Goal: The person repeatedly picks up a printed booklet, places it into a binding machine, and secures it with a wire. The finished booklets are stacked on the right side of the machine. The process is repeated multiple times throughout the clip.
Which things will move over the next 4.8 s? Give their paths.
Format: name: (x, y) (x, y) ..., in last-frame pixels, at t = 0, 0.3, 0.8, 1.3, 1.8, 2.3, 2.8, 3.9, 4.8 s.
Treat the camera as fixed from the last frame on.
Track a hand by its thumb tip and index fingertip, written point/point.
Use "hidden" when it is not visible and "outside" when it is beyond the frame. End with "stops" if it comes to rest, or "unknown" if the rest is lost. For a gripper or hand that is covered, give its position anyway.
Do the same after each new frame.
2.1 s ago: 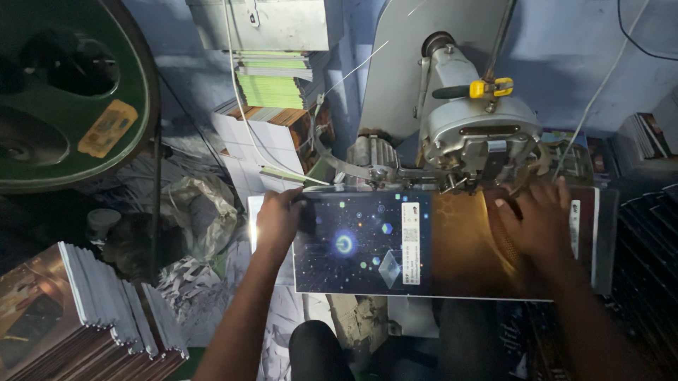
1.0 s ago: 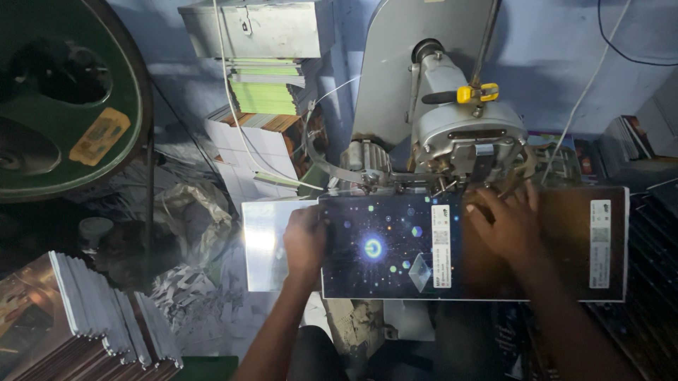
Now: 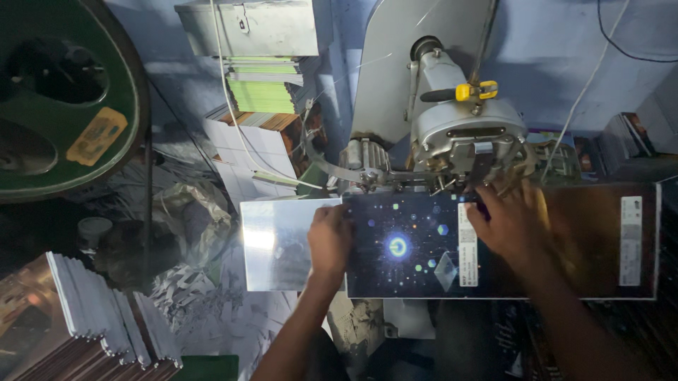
blue and brown printed booklet: (501, 242) (515, 241) (537, 240) (546, 240) (567, 241) (589, 240) (592, 238) (613, 239) outside
left hand: (344, 221)/(345, 206) (356, 223)/(358, 208) (378, 220)/(380, 208) (386, 220)/(388, 210) (403, 220)/(410, 208) (422, 239)/(430, 211) (422, 241)/(433, 212) (415, 244)/(426, 212) (414, 246)/(423, 216)
right hand: (469, 209)/(479, 187) (473, 208)/(482, 184) (493, 208)/(507, 188) (499, 207)/(511, 190) (463, 211)/(471, 190) (490, 210)/(500, 194) (493, 209)/(502, 191) (584, 226)/(562, 187) outside

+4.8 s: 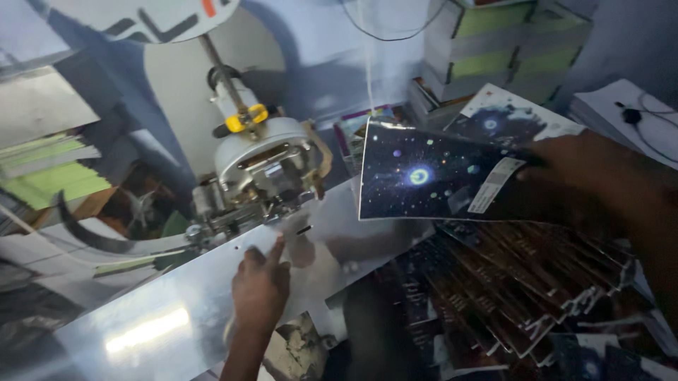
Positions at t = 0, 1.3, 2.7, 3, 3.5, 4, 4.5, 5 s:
blue and brown printed booklet: (519, 182) (579, 160) (450, 149) (450, 149) (450, 149) hidden hidden hidden
left hand: (285, 268)/(281, 237) (285, 272)/(277, 241) (253, 270)/(254, 261) (226, 281)/(214, 263) (183, 305)/(158, 287) (153, 322)/(135, 296) (115, 359)/(69, 341) outside
right hand: (522, 176)/(518, 150) (507, 164)/(510, 133) (311, 247)/(300, 226) (267, 259)/(250, 241) (203, 276)/(165, 261) (154, 304)/(135, 268) (151, 312)/(140, 272) (149, 314)/(139, 273)

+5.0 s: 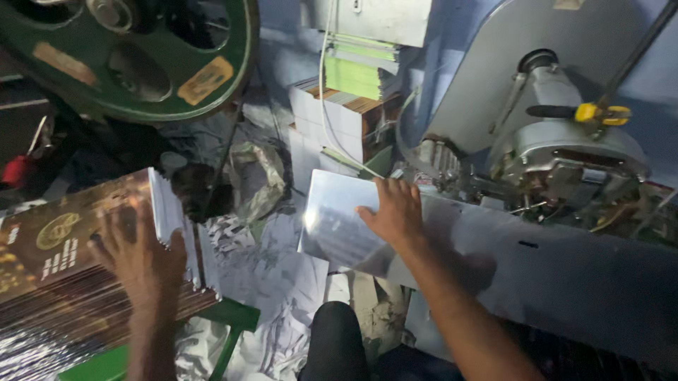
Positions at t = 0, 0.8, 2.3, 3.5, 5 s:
blue and brown printed booklet: (58, 238) outside (49, 246) (114, 233) (207, 218)
left hand: (183, 235)/(143, 199) (138, 256)/(120, 238) (250, 268)/(232, 250) (240, 197)/(221, 184) (173, 187)/(157, 192)
right hand: (358, 210)/(375, 178) (359, 210)/(376, 178) (259, 232)/(252, 229) (303, 235)/(299, 221) (387, 242)/(381, 229)

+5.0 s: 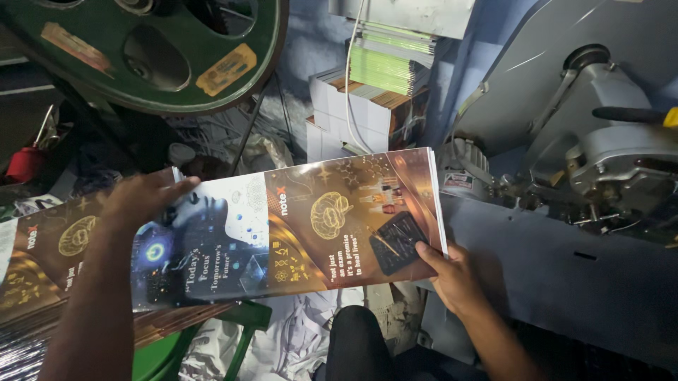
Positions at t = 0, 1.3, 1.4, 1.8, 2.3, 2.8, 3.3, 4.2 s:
blue and brown printed booklet: (270, 233) (266, 207) (268, 202) (257, 189) (250, 184) (272, 181) (330, 205) (400, 237)
left hand: (194, 183)/(175, 187) (59, 240)/(53, 221) (58, 230)/(45, 211) (66, 164)/(48, 143) (68, 117)/(71, 104) (106, 92)/(93, 71) (223, 126)/(216, 114) (292, 164)/(288, 153)
right hand: (422, 246)/(415, 231) (436, 213)/(422, 215) (443, 201)/(421, 202) (460, 213)/(447, 217) (476, 208)/(464, 203) (453, 234)/(440, 223) (480, 220)/(471, 217) (547, 234)/(562, 242)

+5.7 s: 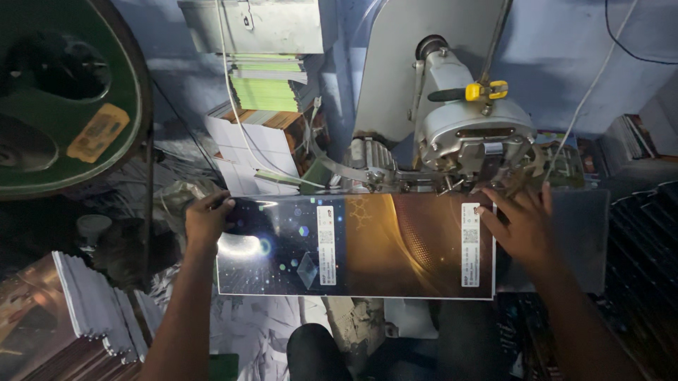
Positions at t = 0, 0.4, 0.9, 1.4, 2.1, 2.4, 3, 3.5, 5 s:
blue and brown printed booklet: (354, 246) (354, 246) (376, 246) (403, 245) (414, 244) (425, 244) (449, 244) (454, 244) (500, 245)
left hand: (233, 203)/(228, 193) (231, 203)/(227, 192) (251, 207)/(237, 198) (275, 205)/(260, 195) (284, 204)/(271, 195) (294, 203)/(280, 193) (317, 204)/(302, 196) (315, 216)/(300, 204) (351, 216)/(353, 215)
right hand: (480, 215)/(486, 191) (480, 214)/(486, 191) (504, 214)/(511, 195) (532, 210)/(539, 189) (510, 213)/(515, 192) (475, 215)/(486, 189) (500, 215)/(516, 194) (500, 213)/(519, 192) (478, 211)/(494, 184)

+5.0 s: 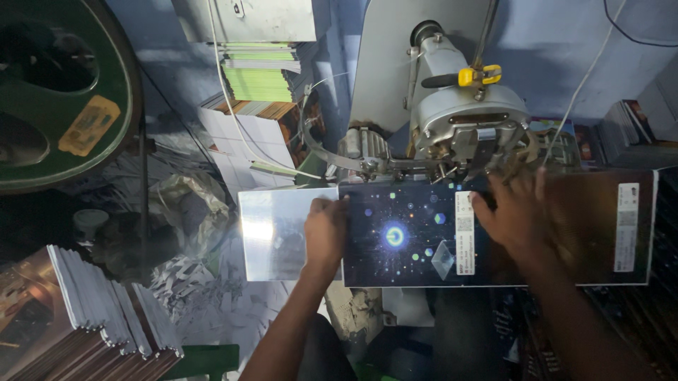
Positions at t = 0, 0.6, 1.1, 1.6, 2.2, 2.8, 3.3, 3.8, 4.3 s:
blue and brown printed booklet: (495, 231) (520, 229) (538, 226) (548, 229) (576, 228) (587, 227) (584, 226) (589, 229) (625, 232)
left hand: (345, 206)/(347, 204) (372, 204)/(373, 201) (386, 202)/(391, 197) (396, 206)/(399, 200) (423, 224)/(429, 197) (426, 229)/(434, 199) (423, 228)/(431, 198) (421, 234)/(429, 201) (418, 237)/(426, 201)
right hand: (473, 198)/(488, 170) (469, 199)/(482, 169) (488, 196)/(506, 169) (473, 198)/(484, 172) (482, 202)/(491, 168) (488, 200)/(503, 174) (535, 210)/(531, 175) (580, 213)/(561, 175) (628, 216)/(617, 181)

